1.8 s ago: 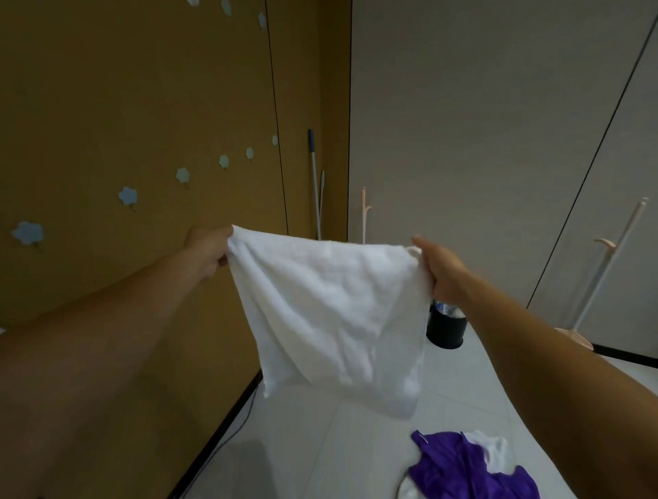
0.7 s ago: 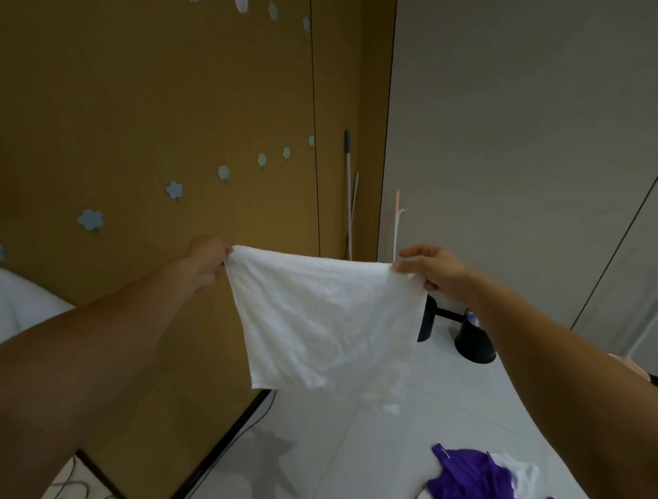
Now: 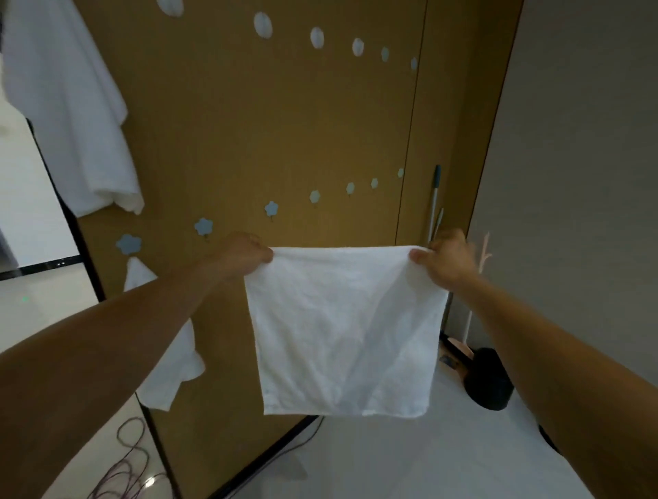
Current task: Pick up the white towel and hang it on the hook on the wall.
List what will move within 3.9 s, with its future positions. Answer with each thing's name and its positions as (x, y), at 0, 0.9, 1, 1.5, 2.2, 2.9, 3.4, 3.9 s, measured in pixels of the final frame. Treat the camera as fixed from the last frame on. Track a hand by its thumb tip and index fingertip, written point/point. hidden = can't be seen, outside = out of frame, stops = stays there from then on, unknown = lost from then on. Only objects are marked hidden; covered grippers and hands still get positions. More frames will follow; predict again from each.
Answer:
white towel: (347, 329) (240, 216) (237, 211) (235, 157) (188, 109) (194, 105) (203, 105) (205, 113)
left hand: (271, 255)/(261, 260) (207, 124)/(209, 133) (222, 134)/(215, 132) (197, 65)/(198, 82) outside (164, 12)/(160, 2) (182, 31)/(166, 11) (188, 42)/(187, 61)
right hand: (411, 247)/(424, 260) (288, 140)/(283, 142) (261, 135)/(266, 130) (236, 78)/(240, 84) outside (191, 17)/(185, 21) (177, 25)/(185, 32) (192, 48)/(192, 45)

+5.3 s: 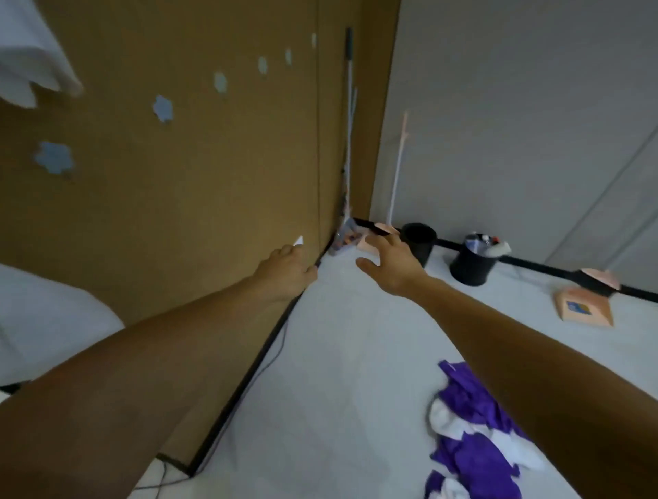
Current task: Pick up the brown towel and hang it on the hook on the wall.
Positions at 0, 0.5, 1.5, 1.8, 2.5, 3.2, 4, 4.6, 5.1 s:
brown towel: hidden outside outside outside (611, 423) (607, 386) (470, 345) (342, 333) (291, 326)
left hand: (315, 266)/(305, 254) (508, 383)/(492, 353) outside outside (592, 457)/(592, 422) (550, 343)/(542, 344) (412, 207)/(432, 232) (229, 225)/(228, 237) (193, 227)/(191, 229)
right hand: (358, 259)/(367, 239) (568, 399)/(570, 379) outside outside (633, 419)/(633, 428) (590, 274)/(579, 278) (447, 272)/(438, 290) (441, 194)/(443, 215) (411, 216)/(422, 210)

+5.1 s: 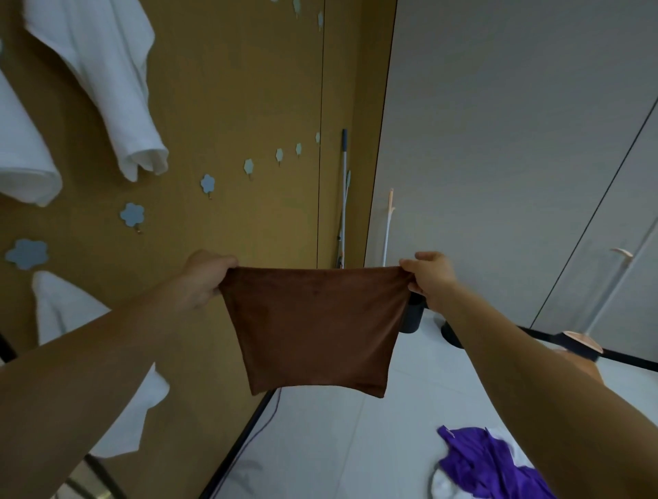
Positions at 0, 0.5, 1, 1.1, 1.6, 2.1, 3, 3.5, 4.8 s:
brown towel: (317, 327) (322, 334) (292, 299) (286, 305) (227, 321) (180, 291) (174, 302) (181, 298) (169, 299)
left hand: (237, 266)/(236, 268) (256, 293)/(242, 292) (229, 242)/(224, 250) (218, 242)/(214, 248) (185, 250)/(171, 249) (140, 231)/(136, 240) (137, 253)/(115, 253) (170, 263)/(144, 252) (285, 369)/(271, 354)
right hand: (399, 262)/(407, 258) (372, 266)/(380, 264) (343, 225)/(344, 219) (326, 224)/(319, 221) (220, 234)/(225, 242) (172, 214)/(178, 218) (156, 242)/(159, 228) (159, 254)/(143, 242) (315, 358)/(323, 343)

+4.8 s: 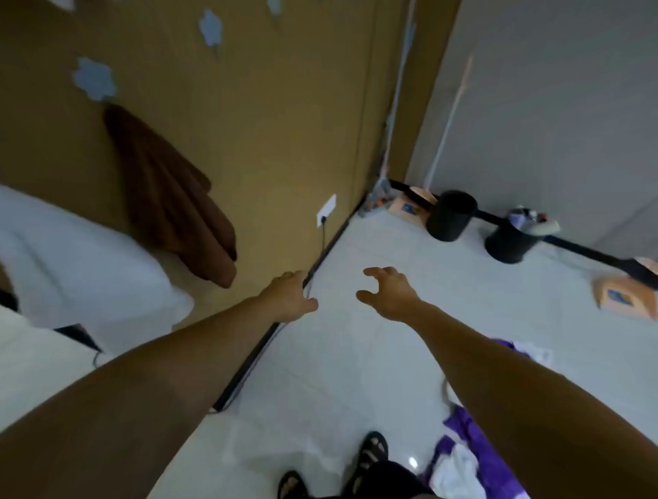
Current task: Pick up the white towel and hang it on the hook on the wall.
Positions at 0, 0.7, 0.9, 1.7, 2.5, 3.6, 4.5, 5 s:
white towel: (455, 473) (455, 473) (455, 473) (470, 488) (552, 420) (508, 315) (463, 268) (447, 279)
left hand: (319, 301)/(303, 278) (507, 465)/(493, 430) (481, 481)/(470, 455) (435, 475)/(432, 457) (571, 420)/(580, 365) (639, 198)/(619, 220) (417, 189)/(408, 200) (361, 175)/(355, 187)
right hand: (357, 292)/(366, 271) outside outside outside (606, 384)/(617, 393) (636, 240)/(617, 264) outside (630, 220)/(610, 220)

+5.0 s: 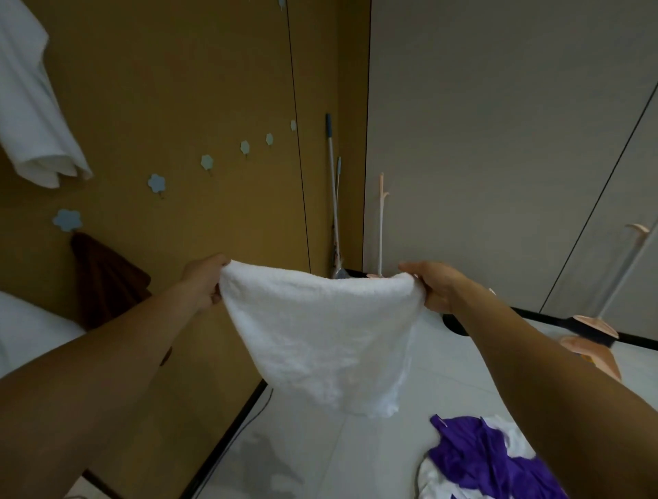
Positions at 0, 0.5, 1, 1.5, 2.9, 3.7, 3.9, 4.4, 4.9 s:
white towel: (324, 334) (317, 321) (323, 319) (306, 322) (203, 200) (152, 94) (122, 59) (107, 50) (119, 45)
left hand: (228, 260)/(231, 269) (230, 255)/(226, 260) (219, 256)/(214, 256) (199, 271)/(184, 259) (177, 154)/(169, 158) outside outside outside outside
right hand: (397, 272)/(398, 274) (414, 253)/(410, 245) (392, 258)/(398, 249) (353, 246)/(360, 251) (217, 132)/(218, 128) outside outside outside outside

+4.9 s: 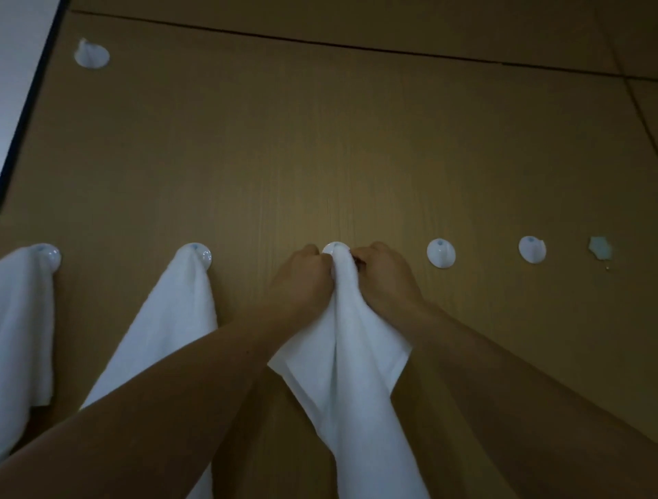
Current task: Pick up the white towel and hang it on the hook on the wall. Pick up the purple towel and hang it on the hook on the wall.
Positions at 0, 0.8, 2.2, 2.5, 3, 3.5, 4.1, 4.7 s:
white towel: (355, 370) (355, 384) outside hidden hidden hidden hidden hidden
left hand: (329, 263)/(323, 262) (313, 298)/(321, 303) unknown
right hand: (344, 261)/(352, 278) (337, 317)/(351, 290) unknown

